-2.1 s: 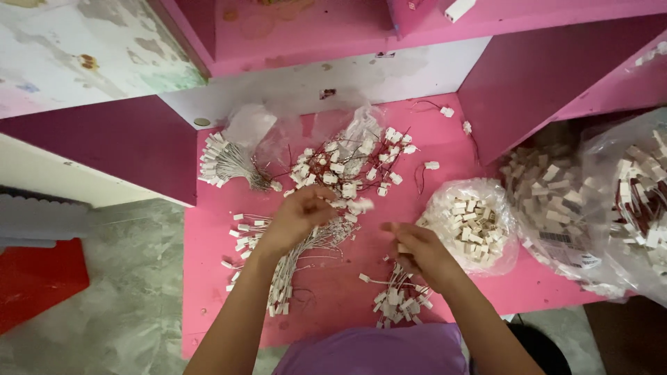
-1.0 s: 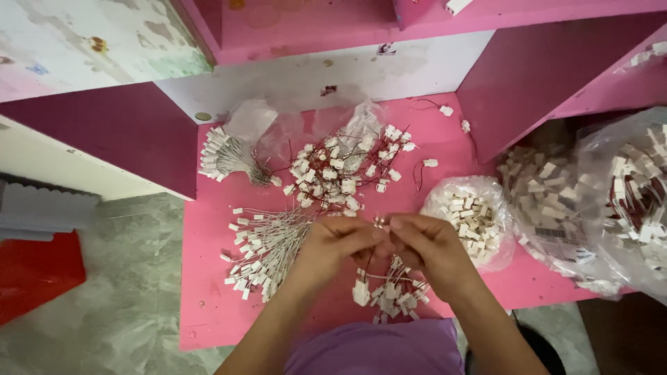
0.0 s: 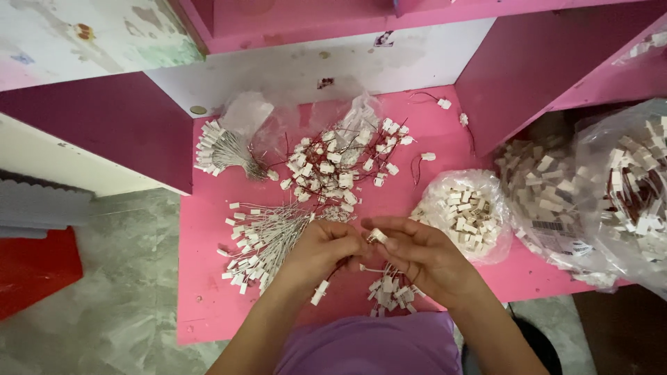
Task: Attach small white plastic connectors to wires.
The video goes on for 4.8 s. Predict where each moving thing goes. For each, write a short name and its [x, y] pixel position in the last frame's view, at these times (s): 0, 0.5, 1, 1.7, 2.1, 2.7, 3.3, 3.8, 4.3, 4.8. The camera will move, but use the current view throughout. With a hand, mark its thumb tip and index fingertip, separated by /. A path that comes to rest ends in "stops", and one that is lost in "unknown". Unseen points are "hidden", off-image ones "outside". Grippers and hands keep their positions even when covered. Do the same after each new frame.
red and black wire with white plug: [325, 284] [318, 291] [310, 290] [312, 306] [315, 297] [354, 263] [369, 251] [376, 272] hidden hidden
small white connector housing: [378, 235] [386, 241] [380, 252] [374, 252] [371, 253] [395, 255] [409, 249] [417, 253] [408, 245] [397, 236]
left hand: [360, 245]/[365, 254] [363, 253]/[365, 262] [362, 255]/[362, 267] [360, 271]/[357, 279] [361, 262]/[356, 268] [366, 202]/[368, 187] [336, 235]/[341, 219] [368, 232]/[368, 227] [388, 238]/[391, 226] [391, 243]/[394, 231]
right hand: [392, 241]/[376, 220] [401, 235]/[390, 222] [389, 250]/[380, 229] [371, 261]/[367, 261] [378, 249]/[372, 248] [398, 249]/[397, 257] [420, 242]/[415, 247] [420, 252]/[416, 260] [397, 236]/[393, 249] [412, 233]/[407, 232]

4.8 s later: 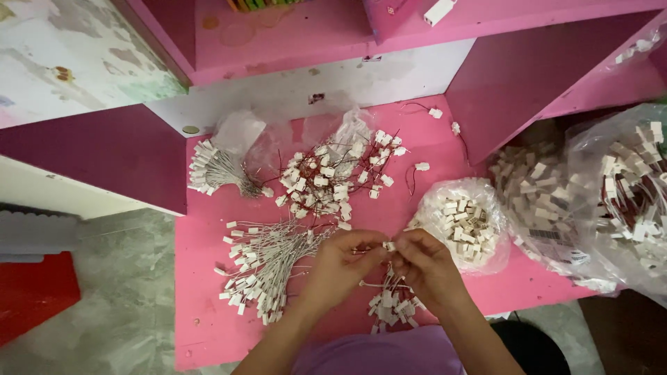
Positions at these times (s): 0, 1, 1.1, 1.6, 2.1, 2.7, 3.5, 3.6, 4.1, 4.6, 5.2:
red and black wire with white plug: hidden [362, 250] [364, 247] [361, 250] hidden hidden hidden hidden [356, 281] [362, 282] [340, 323]
small white connector housing: [389, 246] [381, 244] [379, 243] [379, 243] [380, 245] [377, 248] [371, 254] [370, 256] [387, 252] [387, 251] [354, 278]
white wire with white plug: hidden hidden hidden hidden hidden hidden hidden hidden hidden [249, 224] [322, 238]
left hand: [382, 253]/[386, 241] [373, 250]/[374, 234] [373, 252]/[373, 237] [373, 253]/[374, 237] [374, 253]/[372, 237] [372, 260]/[370, 244] [368, 264]/[368, 250] [366, 263]/[364, 248] [240, 232]/[236, 223] [238, 228]/[234, 233] [323, 248]/[330, 244]
right hand: [404, 242]/[399, 241] [394, 237]/[389, 238] [393, 237]/[389, 238] [392, 237]/[387, 238] [393, 239]/[390, 238] [391, 241]/[387, 244] [381, 246]/[376, 247] [379, 250]/[374, 250] [390, 235]/[389, 244] [386, 231]/[386, 246] [345, 260]/[345, 268]

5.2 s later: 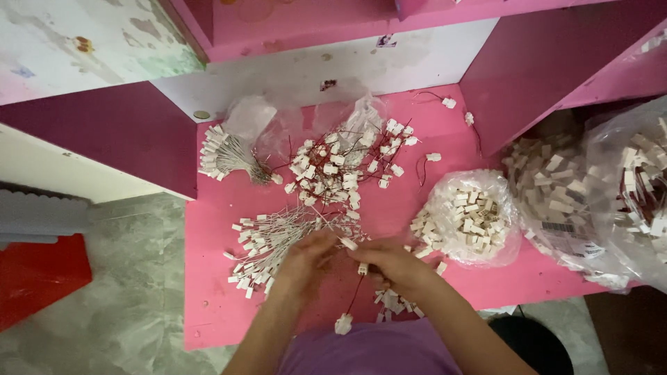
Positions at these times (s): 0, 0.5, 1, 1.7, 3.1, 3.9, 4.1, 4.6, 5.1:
red and black wire with white plug: [348, 312] [435, 298] [450, 301] [423, 341] [399, 302] [402, 294] [402, 295] [397, 290] [394, 286]
small white connector housing: [363, 269] [386, 263] [399, 270] hidden [411, 253] hidden hidden hidden [410, 254]
white wire with white plug: [331, 227] [338, 232] [356, 242] [356, 251] [362, 282] [388, 250] [390, 249] [385, 259] [382, 267]
left hand: [333, 238]/[339, 234] [343, 247]/[350, 241] [354, 251]/[364, 251] [346, 217]/[354, 214] [386, 246]/[395, 251] [382, 254]/[383, 266] [384, 250]/[386, 263] [386, 245]/[387, 259] [359, 232]/[363, 227]
right hand: [355, 251]/[354, 258] [370, 248]/[360, 262] [374, 258]/[363, 270] [365, 285]/[370, 293] [399, 227]/[393, 229] [400, 226]/[393, 229] [393, 228]/[391, 224] [384, 230]/[376, 228] [412, 234]/[405, 252]

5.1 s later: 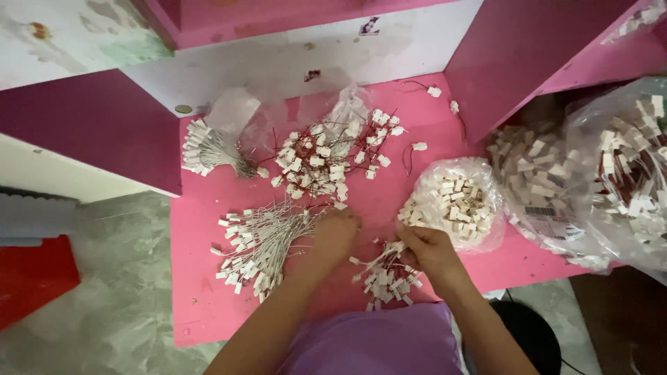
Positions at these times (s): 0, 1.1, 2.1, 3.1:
small white connector housing: [398, 247] [393, 243] [387, 231] hidden
white wire with white plug: [371, 261] [360, 268] [388, 263] [388, 266]
left hand: [349, 228]/[352, 223] [381, 236]/[381, 220] [381, 239]/[383, 226] [384, 272]/[388, 270]
right hand: [399, 227]/[393, 245] [392, 228]/[384, 233] [397, 222]/[395, 225] [407, 268]/[409, 266]

